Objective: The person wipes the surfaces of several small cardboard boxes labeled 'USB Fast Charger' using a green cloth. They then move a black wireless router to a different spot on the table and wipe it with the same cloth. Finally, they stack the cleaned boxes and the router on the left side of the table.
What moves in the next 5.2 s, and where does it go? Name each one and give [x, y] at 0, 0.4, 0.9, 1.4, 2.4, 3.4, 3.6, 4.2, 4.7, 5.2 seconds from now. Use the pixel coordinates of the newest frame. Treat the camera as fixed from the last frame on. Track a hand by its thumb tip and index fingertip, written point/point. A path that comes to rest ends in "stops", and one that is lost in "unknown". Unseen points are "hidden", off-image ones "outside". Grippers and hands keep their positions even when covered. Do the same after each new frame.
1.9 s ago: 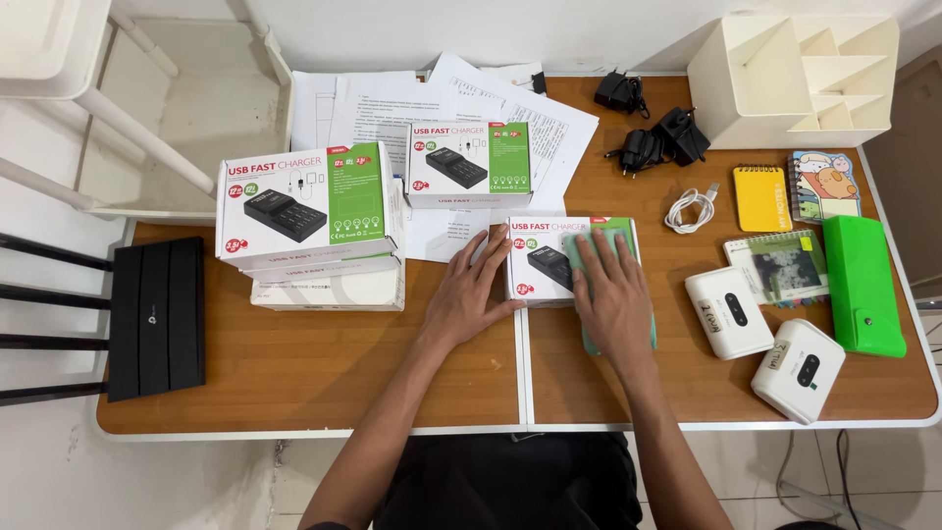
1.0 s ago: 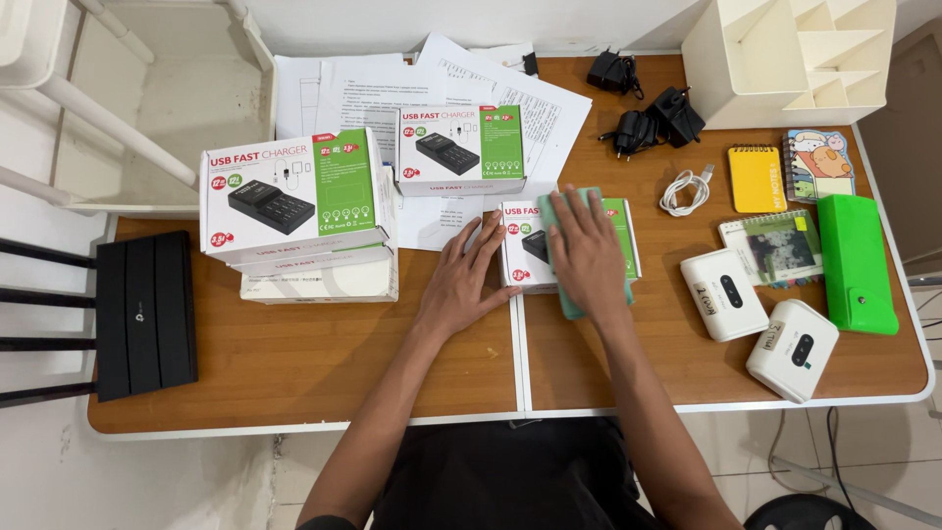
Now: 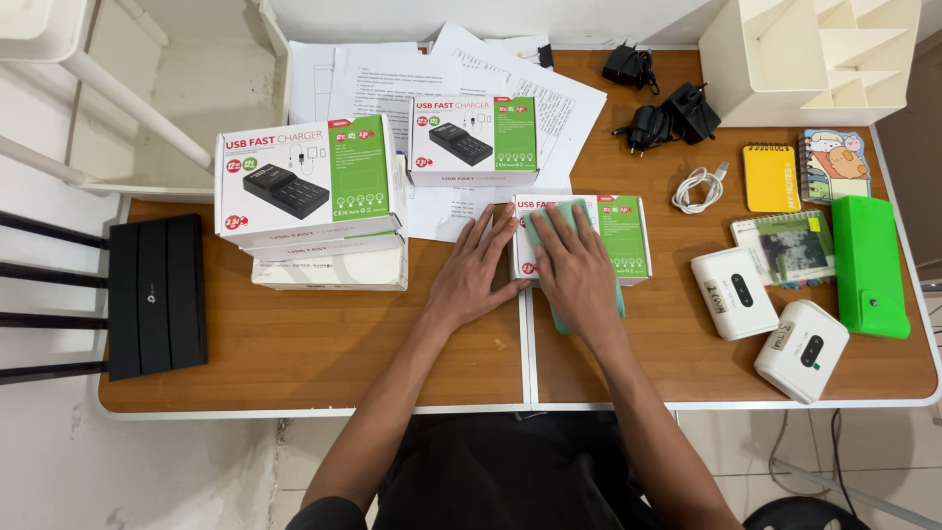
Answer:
green cloth: [573, 265] [568, 248] [573, 286] [570, 264] [605, 277] [617, 258] [613, 278] [577, 258] [615, 262] [594, 278]
right hand: [541, 249]/[537, 214] [537, 229]/[532, 198] [538, 279]/[533, 242] [539, 243]/[540, 209] [567, 265]/[577, 225] [589, 242]/[595, 206] [583, 261]/[590, 225] [549, 238]/[557, 200] [587, 245]/[594, 210] [559, 262]/[560, 228]

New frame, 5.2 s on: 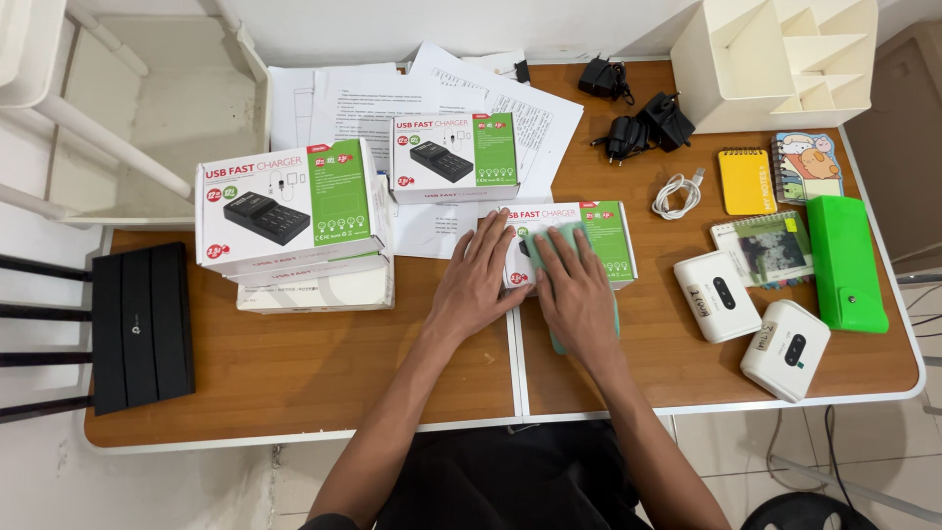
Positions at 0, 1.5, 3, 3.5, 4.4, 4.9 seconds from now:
green cloth: [575, 286] [577, 284] [558, 269] [600, 254] [559, 279] [592, 263]
right hand: [541, 272]/[540, 238] [545, 271]/[542, 235] [526, 253]/[529, 218] [568, 235]/[576, 200] [529, 261]/[531, 226] [567, 240]/[571, 208]

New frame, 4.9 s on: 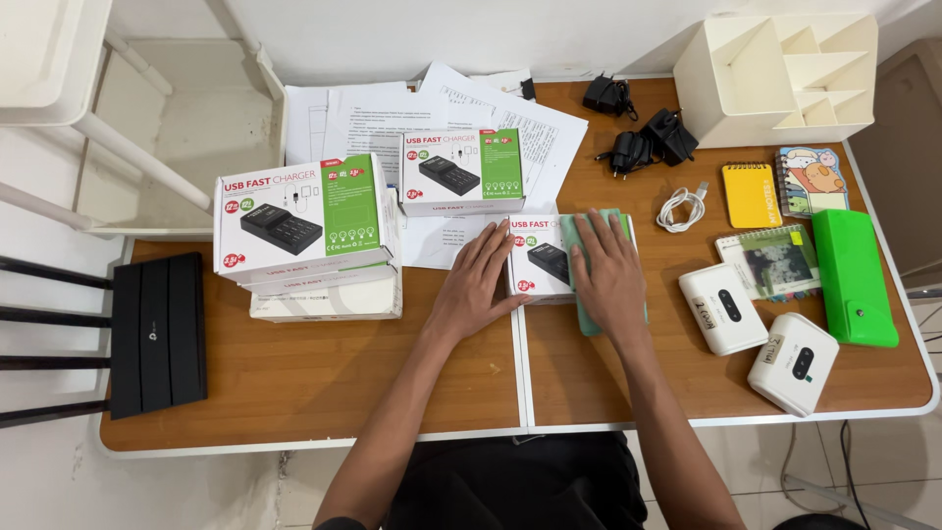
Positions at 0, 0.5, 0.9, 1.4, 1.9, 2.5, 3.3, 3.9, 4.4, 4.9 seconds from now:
green cloth: [602, 271] [585, 295] [565, 277] [604, 284] [569, 291] [606, 278] [565, 280] [599, 292] [560, 290] [584, 276]
right hand: [577, 248]/[580, 216] [552, 283]/[553, 246] [535, 258]/[537, 227] [578, 268]/[579, 236] [536, 273]/[543, 238] [580, 259]/[587, 223] [532, 264]/[534, 231] [570, 275]/[575, 241] [527, 272]/[527, 237] [554, 253]/[557, 222]

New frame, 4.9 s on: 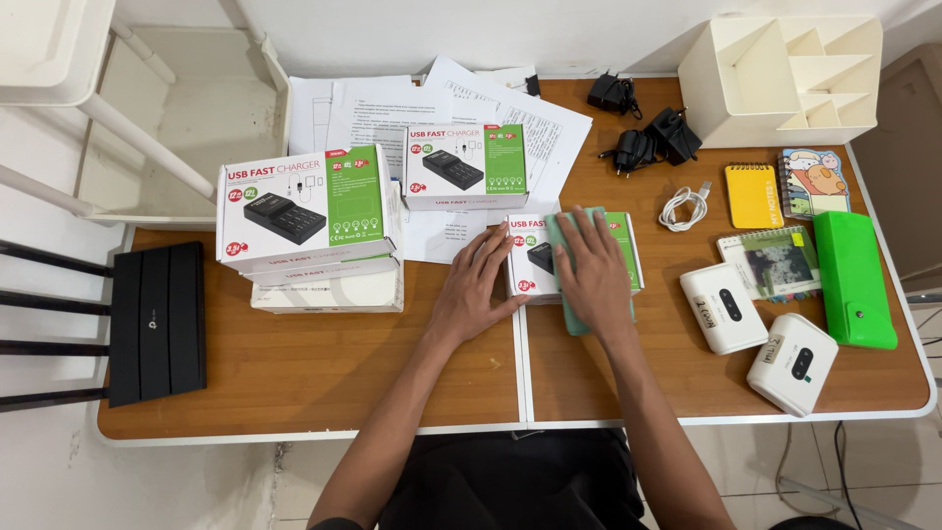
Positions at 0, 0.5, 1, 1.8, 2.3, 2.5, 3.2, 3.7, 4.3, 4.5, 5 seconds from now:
green cloth: [590, 269] [599, 298] [571, 267] [573, 310] [562, 270] [560, 262] [575, 311] [569, 279] [605, 276] [596, 289] [563, 265]
right hand: [560, 246]/[563, 215] [567, 281]/[571, 247] [538, 244]/[537, 216] [539, 300]/[534, 264] [532, 250]/[530, 219] [528, 242]/[527, 212] [545, 307]/[540, 271] [540, 261]/[541, 227] [578, 260]/[578, 227] [566, 273]/[568, 239] [530, 247]/[528, 216]

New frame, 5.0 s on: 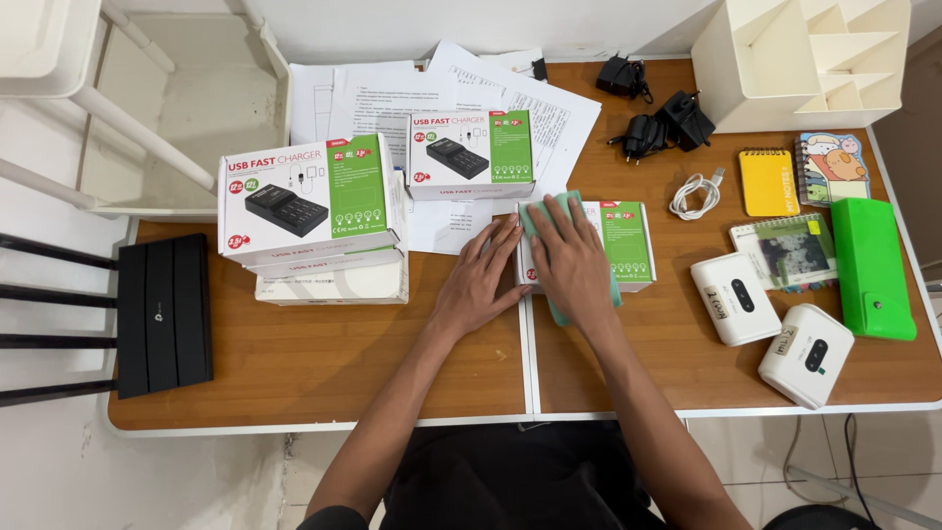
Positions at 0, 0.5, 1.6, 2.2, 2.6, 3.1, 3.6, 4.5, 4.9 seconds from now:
green cloth: [570, 256] [574, 276] [618, 259] [628, 296] [627, 259] [631, 242] [623, 301] [621, 254] [623, 251]
left hand: [533, 291]/[516, 225] [530, 288]/[515, 226] [533, 283]/[516, 228] [578, 288]/[571, 226] [576, 284]/[571, 227] [577, 283]/[570, 227] [574, 284]/[569, 230] [575, 284]/[571, 230] [547, 283]/[516, 208]
right hand: [536, 238]/[534, 206] [542, 267]/[537, 232] [591, 239]/[592, 207] [603, 281]/[608, 245] [608, 238]/[608, 205] [598, 224]/[605, 187] [595, 283]/[598, 248] [600, 224]/[605, 195] [595, 230]/[604, 198]

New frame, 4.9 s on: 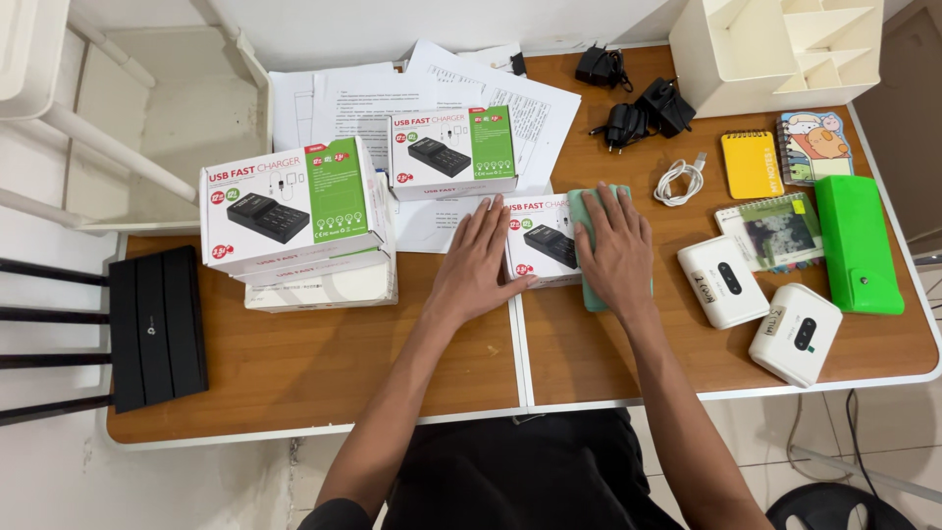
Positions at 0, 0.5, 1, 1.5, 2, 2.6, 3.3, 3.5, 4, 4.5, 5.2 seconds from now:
green cloth: [609, 247] [569, 250] [574, 284] [618, 274] [577, 252] [600, 283] [691, 249] stops
small USB fast charger box: [570, 238] [576, 237] [576, 239] [573, 240] [574, 236] [584, 235] [570, 239] [571, 243] [571, 243] [572, 238] [588, 219]
left hand: [535, 281]/[502, 208] [532, 292]/[508, 210] [530, 289]/[505, 210] [531, 290]/[507, 214] [529, 288]/[506, 210] [544, 287]/[535, 222] [627, 296]/[624, 209] [631, 292]/[634, 198] [628, 284]/[633, 195] [631, 287]/[632, 186] [617, 274]/[590, 189]
right hand: [581, 227]/[589, 194] [534, 234]/[534, 198] [546, 275]/[539, 240] [594, 250]/[597, 218] [543, 235]/[550, 197] [578, 290]/[580, 250] [675, 238]/[689, 208] [660, 233]/[670, 205] [676, 235]/[669, 217] [664, 261]/[651, 241] [640, 260]/[615, 234]

